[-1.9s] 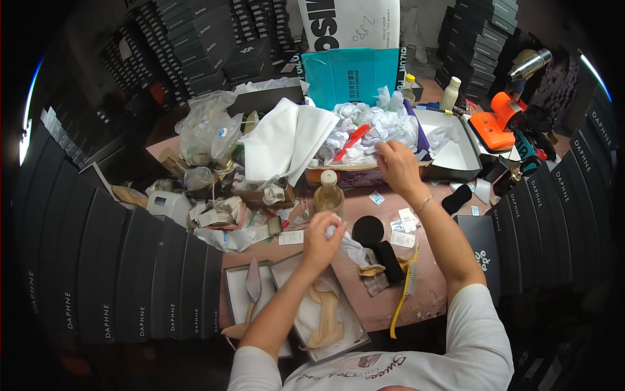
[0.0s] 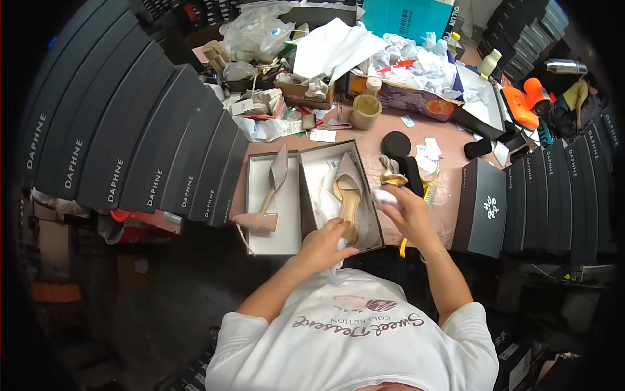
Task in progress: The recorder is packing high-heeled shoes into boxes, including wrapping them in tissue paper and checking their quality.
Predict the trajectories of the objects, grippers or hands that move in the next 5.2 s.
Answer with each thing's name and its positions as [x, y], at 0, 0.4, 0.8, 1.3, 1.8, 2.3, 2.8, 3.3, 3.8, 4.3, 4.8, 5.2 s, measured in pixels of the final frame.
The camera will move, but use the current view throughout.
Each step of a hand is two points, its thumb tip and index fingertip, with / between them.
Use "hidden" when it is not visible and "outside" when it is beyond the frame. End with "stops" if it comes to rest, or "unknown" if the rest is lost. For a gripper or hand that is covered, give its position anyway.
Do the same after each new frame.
glittery beige high-heeled shoe: [348, 195] [348, 196] [339, 196] [336, 201] [333, 199] [334, 199] [330, 199] [329, 196] [329, 198] stops
crumpled white paper wad: [385, 197] [343, 181] [333, 186] [329, 188] [327, 184] [328, 179] [327, 187] stops
thin white tissue piece: [341, 248] [344, 247] [349, 245] [349, 249] [347, 247] [343, 247] [340, 224] [338, 219] [338, 224] [338, 223] [338, 226] [328, 214]
crumpled white paper wad: hidden hidden hidden hidden hidden hidden hidden hidden hidden [408, 61] [409, 60] [368, 138]
left hand: [352, 244]/[347, 221] [348, 248]/[345, 234] [352, 247]/[349, 237] [353, 249]/[350, 240] [351, 249]/[347, 240] [348, 245]/[345, 229] [346, 223]/[342, 211] [345, 218]/[342, 206] [344, 223]/[342, 211] [344, 222]/[342, 211] [345, 223]/[343, 212] [345, 214]/[337, 203]
right hand: [375, 212]/[380, 195] [344, 185]/[347, 185] [332, 193]/[341, 186] [338, 194]/[333, 186] [333, 189]/[333, 170] [339, 172]/[338, 166] [370, 63]/[372, 57] [369, 68]/[368, 58] [370, 76]/[369, 72] [406, 61]/[405, 57] [405, 58]/[408, 53] [378, 141]/[376, 134]

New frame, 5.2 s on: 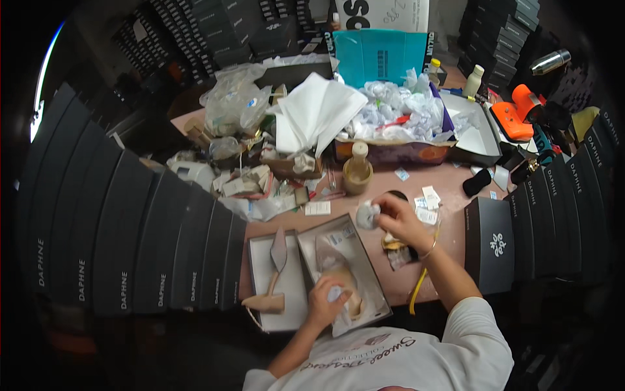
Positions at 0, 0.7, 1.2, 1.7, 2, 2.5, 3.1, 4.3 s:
glittery beige high-heeled shoe: [274, 275] [274, 275] [274, 275] [274, 275] [274, 275] [274, 275] [285, 270] [319, 299]
thin white tissue piece: [335, 294] [334, 354] [330, 350] [321, 351] [328, 350] [321, 347] [276, 292] [315, 323]
crumpled white paper wad: [367, 215] [347, 336] [345, 325] [348, 319] [345, 322] [352, 326] [353, 285] [309, 280]
left hand: [351, 292]/[343, 282] [343, 344]/[342, 335] [340, 330]/[343, 322] [324, 330]/[339, 324] [338, 338]/[340, 322] [323, 333]/[319, 315] [279, 282]/[278, 277] [318, 311]/[314, 301]
right hand: [378, 217]/[375, 209] [349, 349]/[349, 337] [352, 333]/[355, 322] [367, 323]/[370, 320] [367, 325]/[369, 322] [358, 328]/[355, 319] [349, 290]/[347, 276] [310, 291]/[302, 287]

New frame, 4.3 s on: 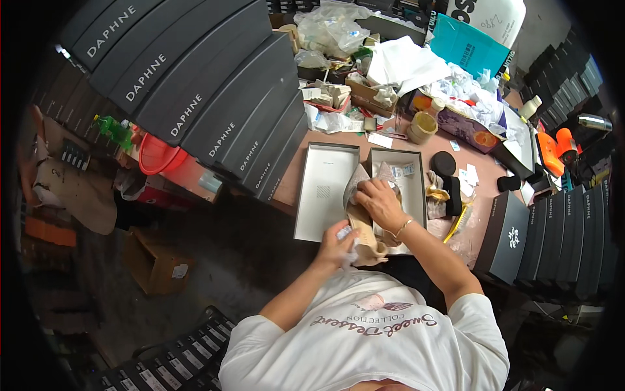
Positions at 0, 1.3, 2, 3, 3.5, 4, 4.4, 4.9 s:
glittery beige high-heeled shoe: [389, 186] [389, 186] [389, 186] [389, 186] [386, 200] [421, 181] [403, 212] [404, 228]
glittery beige high-heeled shoe: [360, 217] [329, 189] [329, 189] [329, 185] [316, 188] [348, 180] [359, 205] [359, 227]
thin white tissue piece: [347, 241] [309, 196] [313, 180] hidden hidden hidden hidden hidden
crumpled white paper wad: [357, 195] [332, 170] [332, 170] [332, 170] hidden hidden hidden hidden
left hand: [356, 228]/[352, 220] [314, 186]/[308, 177] [313, 177]/[306, 167] [350, 222]/[342, 206] [323, 198]/[314, 192] [355, 185]/[359, 184] [356, 218]/[372, 225] [349, 229]/[374, 250]
right hand: [361, 202]/[355, 196] [407, 200]/[412, 181] [461, 106]/[461, 94] [417, 197]/[415, 178] [383, 226]/[395, 208] [417, 204]/[424, 180] [409, 225]/[397, 218] [405, 249]/[386, 246]

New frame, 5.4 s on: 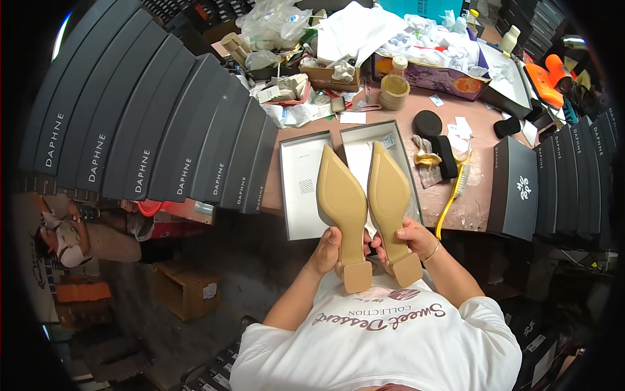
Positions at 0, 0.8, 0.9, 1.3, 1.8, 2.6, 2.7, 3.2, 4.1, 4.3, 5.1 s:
glittery beige high-heeled shoe: [391, 208] [382, 179] stops
glittery beige high-heeled shoe: [345, 215] [334, 211] [336, 214] [327, 199] [346, 227] [364, 239] [359, 237] [358, 225] [357, 214] [354, 220] [352, 221]
yellowish cleaning rag: [425, 156] [425, 156] [425, 156] [425, 156] [425, 156] [390, 196] [384, 197] [427, 117] [400, 64] [445, 60] [442, 124]
clear plastic bottle: [396, 78] [396, 78] [396, 78] [396, 78] [396, 78] [396, 78] [396, 78] [396, 78] [394, 80] [417, 72] [446, 89]
left hand: [330, 227]/[366, 237] [309, 207]/[351, 219] [313, 208]/[354, 219] [322, 205]/[341, 209] [358, 222]/[373, 228] [332, 220]/[380, 222] [329, 213]/[371, 208] [331, 199]/[363, 194] [333, 190]/[362, 187] [330, 196]/[359, 189] [327, 195]/[358, 188]
right hand: [400, 232]/[378, 230] [374, 192]/[374, 169] [371, 196]/[367, 172] [360, 269]/[357, 222] [425, 191]/[425, 170] [388, 192]/[382, 177] [383, 195]/[374, 182] [431, 115]/[426, 110] [399, 75]/[397, 58] [441, 64]/[449, 50] [453, 117]/[445, 111]

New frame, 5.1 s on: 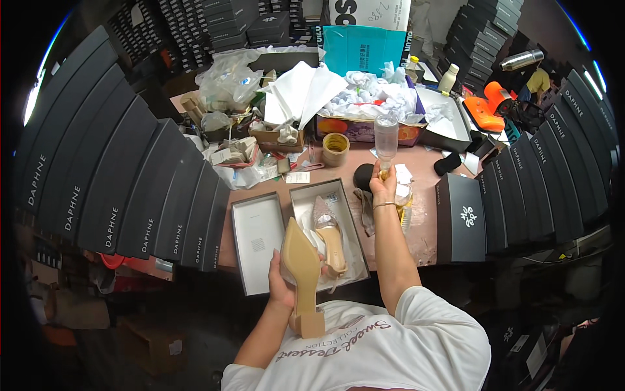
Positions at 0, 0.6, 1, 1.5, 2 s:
glittery beige high-heeled shoe: [303, 274] [299, 273] [300, 285] [302, 305] [300, 323]
yellowish cleaning rag: [384, 173] [346, 121] [301, 269] [320, 265] [314, 291]
clear plastic bottle: [386, 140] [342, 139] [333, 137] stops
left hand: [276, 252]/[305, 244] [268, 252]/[296, 240] [277, 259]/[303, 252] [279, 280]/[298, 274] [277, 293]/[294, 282]
right hand: [394, 165]/[386, 160] [345, 123]/[346, 113] [316, 274]/[309, 269] [308, 285]/[309, 279] [315, 300]/[318, 297]

